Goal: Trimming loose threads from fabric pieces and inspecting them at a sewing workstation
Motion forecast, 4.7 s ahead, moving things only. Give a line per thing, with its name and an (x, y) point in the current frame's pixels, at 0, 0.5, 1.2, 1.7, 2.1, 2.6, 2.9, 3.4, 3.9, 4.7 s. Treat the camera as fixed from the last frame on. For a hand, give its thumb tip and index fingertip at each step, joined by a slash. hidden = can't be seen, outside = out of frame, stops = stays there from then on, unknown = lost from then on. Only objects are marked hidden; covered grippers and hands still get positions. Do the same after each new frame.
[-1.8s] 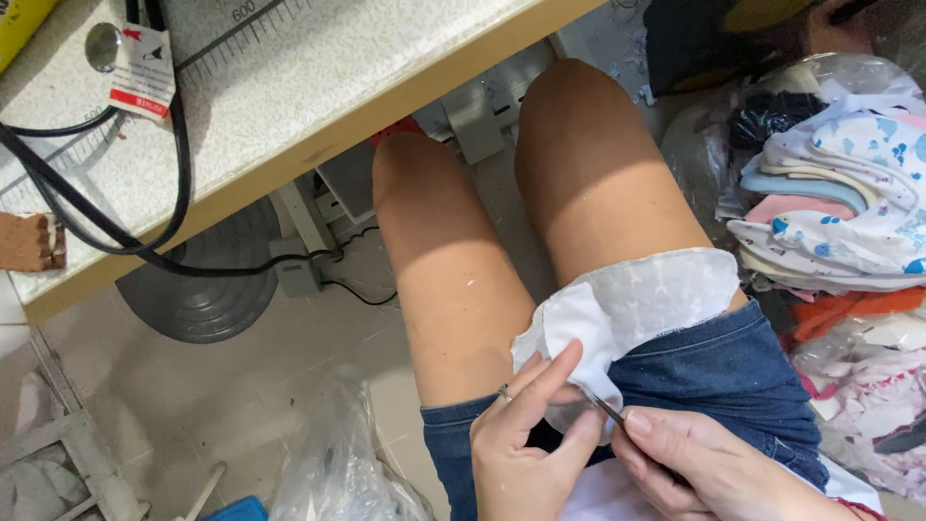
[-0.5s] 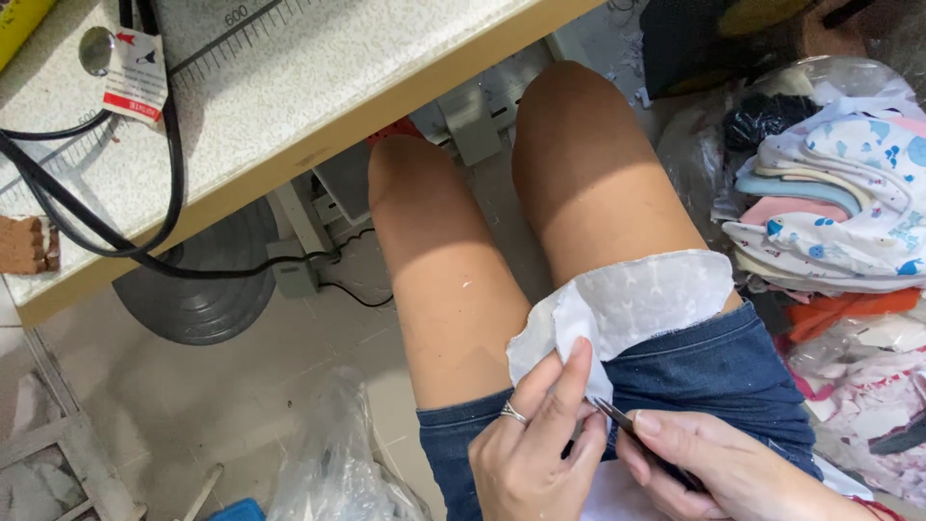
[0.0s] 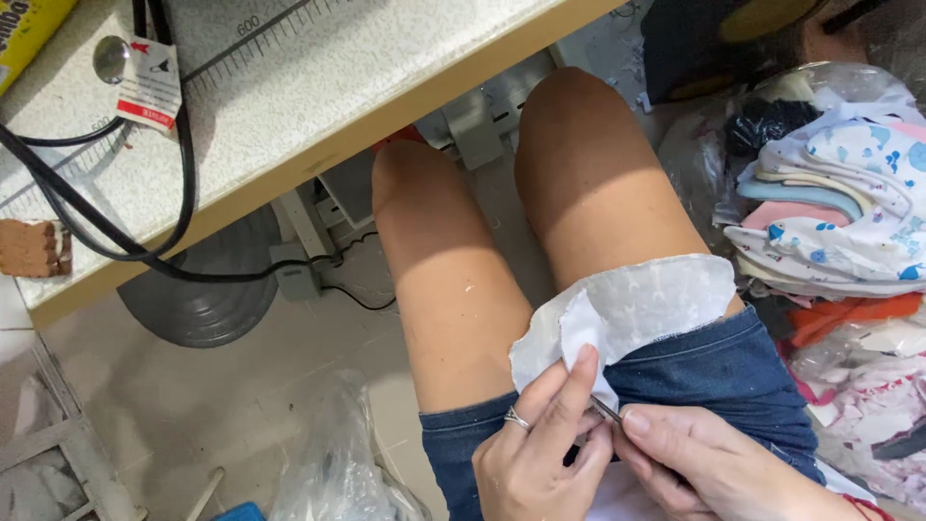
white and navy patterned fabric piece: (605, 323) (606, 323) (613, 325) (606, 329) (611, 330) (602, 327) (615, 324) (613, 321) (614, 318) (655, 280)
blue thread snips: (644, 441) (637, 441) (693, 383) (655, 374) (667, 402) (674, 380) (663, 388) (671, 371) (669, 370) (730, 373)
left hand: (574, 412)/(589, 359) (593, 430)/(596, 357) (611, 418)/(580, 339) (589, 393)/(551, 323) (595, 385)/(550, 311) (577, 385)/(538, 307) (594, 388)/(562, 306) (617, 383)/(565, 380) (599, 375)/(595, 380) (682, 304)/(680, 310)
right hand: (625, 422)/(647, 465) (626, 428)/(630, 468) (646, 410)/(646, 401) (614, 384)/(614, 388) (619, 405)/(616, 384) (632, 379)/(627, 374) (620, 392)/(618, 379) (623, 374)/(620, 370) (622, 373)/(620, 370) (732, 346)/(692, 383)

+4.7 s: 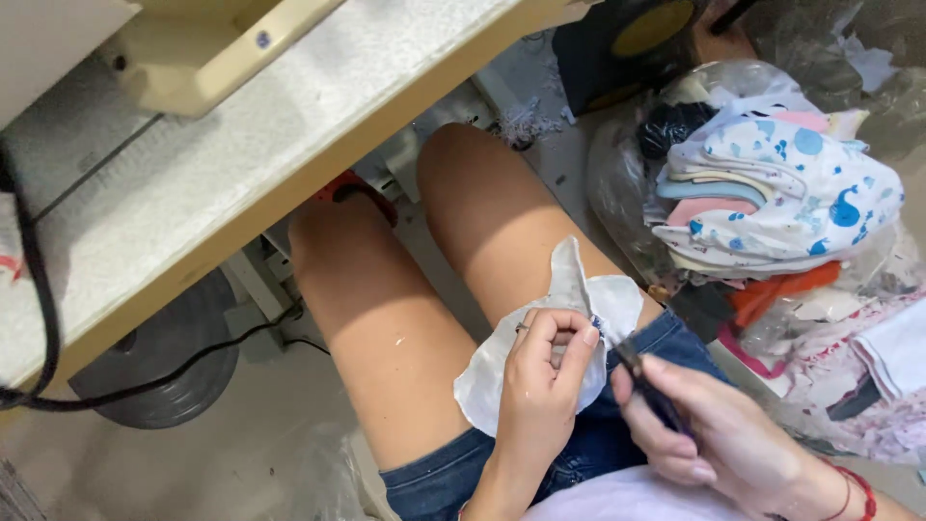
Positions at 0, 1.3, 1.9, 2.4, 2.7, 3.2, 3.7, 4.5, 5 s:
white and navy patterned fabric piece: (564, 311) (565, 311) (565, 312) (567, 314) (570, 322) (553, 323) (512, 344) (434, 333) (438, 326)
blue thread snips: (648, 388) (630, 368) (635, 368) (626, 362) (650, 341) (607, 351) (563, 351) outside outside
left hand: (590, 332)/(592, 336) (592, 340)/(594, 339) (584, 342)/(588, 342) (581, 346)/(583, 348) (579, 358)/(574, 362) (542, 372)/(512, 354) (497, 392)/(466, 393) (402, 367)/(404, 364) (431, 340)/(397, 338)
right hand: (647, 360)/(617, 403) (625, 352)/(618, 398) (627, 349)/(628, 391) (621, 353)/(638, 400) (602, 366)/(612, 358) (556, 375)/(562, 356) (539, 364)/(533, 352) outside (425, 360)/(432, 341)

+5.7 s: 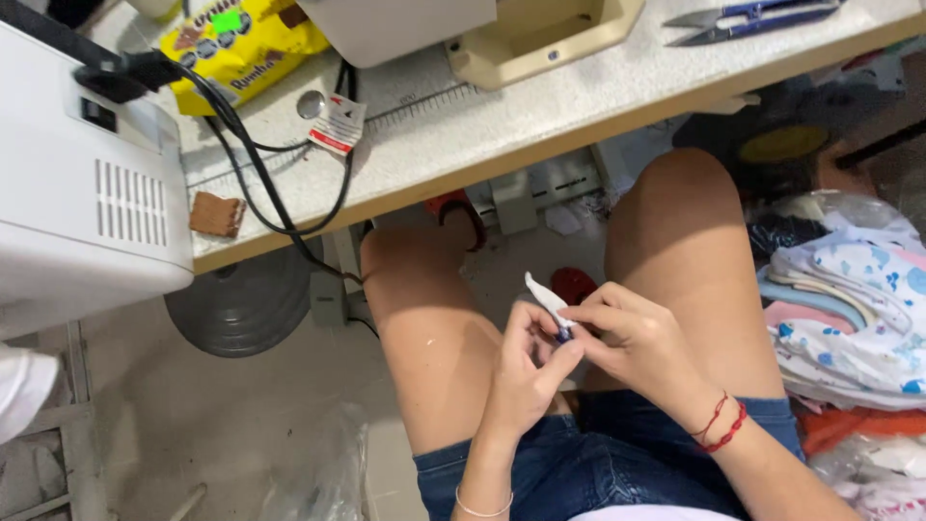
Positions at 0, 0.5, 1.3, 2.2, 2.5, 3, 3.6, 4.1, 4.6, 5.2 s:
white and navy patterned fabric piece: (553, 310) (568, 307) (539, 305) (562, 317) (541, 319) (564, 336) (560, 345) (557, 316) (575, 305) (558, 310)
left hand: (577, 341)/(553, 338) (540, 329)/(537, 323) (540, 330)/(535, 325) (562, 338)/(547, 323) (538, 331)/(534, 318) (555, 336)/(541, 328) (548, 324)/(546, 315) (550, 324)/(554, 319) (567, 324)/(575, 341) (551, 320)/(551, 316)
right hand: (570, 329)/(562, 317) (561, 336)/(555, 330) (560, 329)/(552, 330) (576, 315)/(576, 318) (563, 334)/(560, 334) (574, 324)/(571, 320) (565, 324)/(563, 322) (570, 326)/(560, 322) (579, 306)/(574, 285) (570, 307)/(562, 306)

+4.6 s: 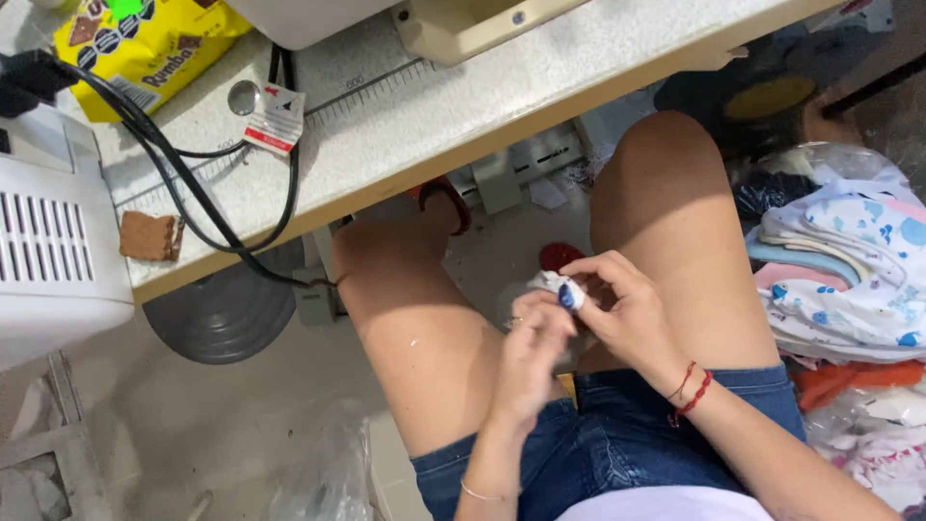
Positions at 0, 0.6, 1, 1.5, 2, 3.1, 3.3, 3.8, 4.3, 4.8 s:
white and navy patterned fabric piece: (564, 292) (546, 299) (548, 311) (568, 312) (540, 310) (550, 315) (552, 317) (545, 308) (561, 288) (546, 295)
left hand: (557, 313)/(567, 330) (540, 311)/(540, 306) (555, 313)/(553, 301) (556, 326)/(562, 317) (527, 306)/(531, 311) (533, 310)/(535, 314) (535, 307)/(536, 309) (529, 304)/(531, 316) (528, 304)/(536, 306) (506, 297)/(510, 299)
right hand: (568, 293)/(562, 271) (558, 295)/(550, 295) (565, 310)/(558, 314) (574, 282)/(564, 285) (558, 300)/(555, 303) (555, 302)/(555, 306) (560, 298)/(557, 301) (544, 331)/(551, 299) (584, 268)/(566, 283) (575, 275)/(562, 293)

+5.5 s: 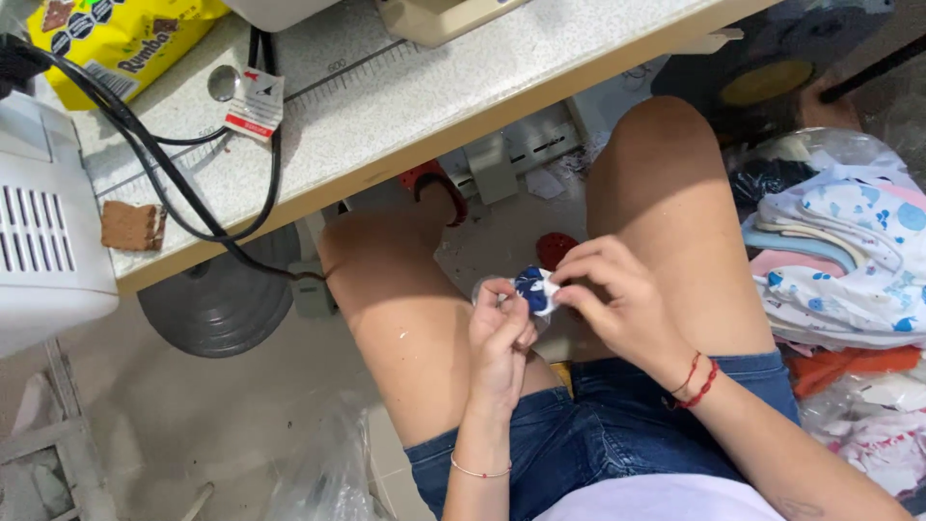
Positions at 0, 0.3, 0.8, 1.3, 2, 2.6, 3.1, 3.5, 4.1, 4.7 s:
white and navy patterned fabric piece: (532, 292) (547, 280) (551, 278) (542, 266) (543, 285) (552, 274) (567, 264) (613, 262) (614, 261) (588, 265)
left hand: (520, 296)/(506, 289) (518, 292)/(504, 300) (525, 288)/(522, 299) (539, 290)/(536, 299) (523, 287)/(533, 292) (504, 280)/(515, 283) (490, 284)/(494, 282) (598, 267)/(603, 279) (595, 232)/(577, 258) (514, 238)/(519, 259)
right hand: (553, 282)/(554, 275) (593, 253)/(591, 265) (583, 251)/(582, 262) (555, 284)/(559, 290) (551, 288)/(559, 288) (603, 264)/(604, 269) (656, 238)/(658, 235) (682, 285)/(680, 288) (662, 280)/(652, 271) (663, 260)/(660, 272)

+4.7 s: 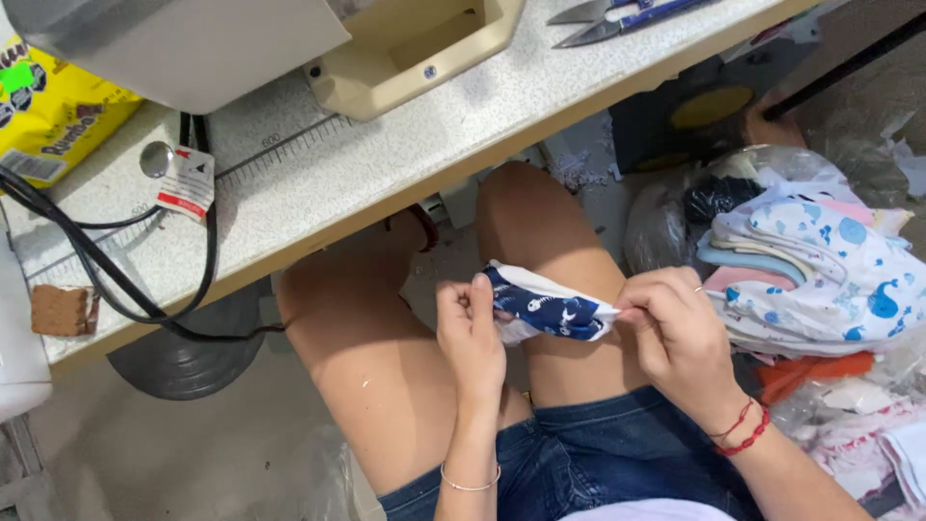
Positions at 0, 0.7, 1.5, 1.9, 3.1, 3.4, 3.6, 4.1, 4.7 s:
white and navy patterned fabric piece: (550, 305) (540, 303) (537, 362) (536, 331) (512, 332) (514, 331) (520, 330) (516, 339) (538, 337)
left hand: (479, 279)/(485, 298) (506, 340)/(497, 347) (509, 326)/(509, 342) (502, 347)/(499, 337) (425, 368)/(438, 380) (460, 359)/(467, 369) (478, 366)/(485, 371) (464, 394)/(469, 412) (533, 375)/(518, 371)
right hand: (618, 302)/(617, 313) (591, 301)/(582, 308) (550, 382)/(541, 377) (574, 354)/(545, 337) (588, 281)/(590, 284) (565, 313)/(558, 315) (566, 305)/(548, 324) (568, 285)/(567, 296) (565, 305)/(561, 293)

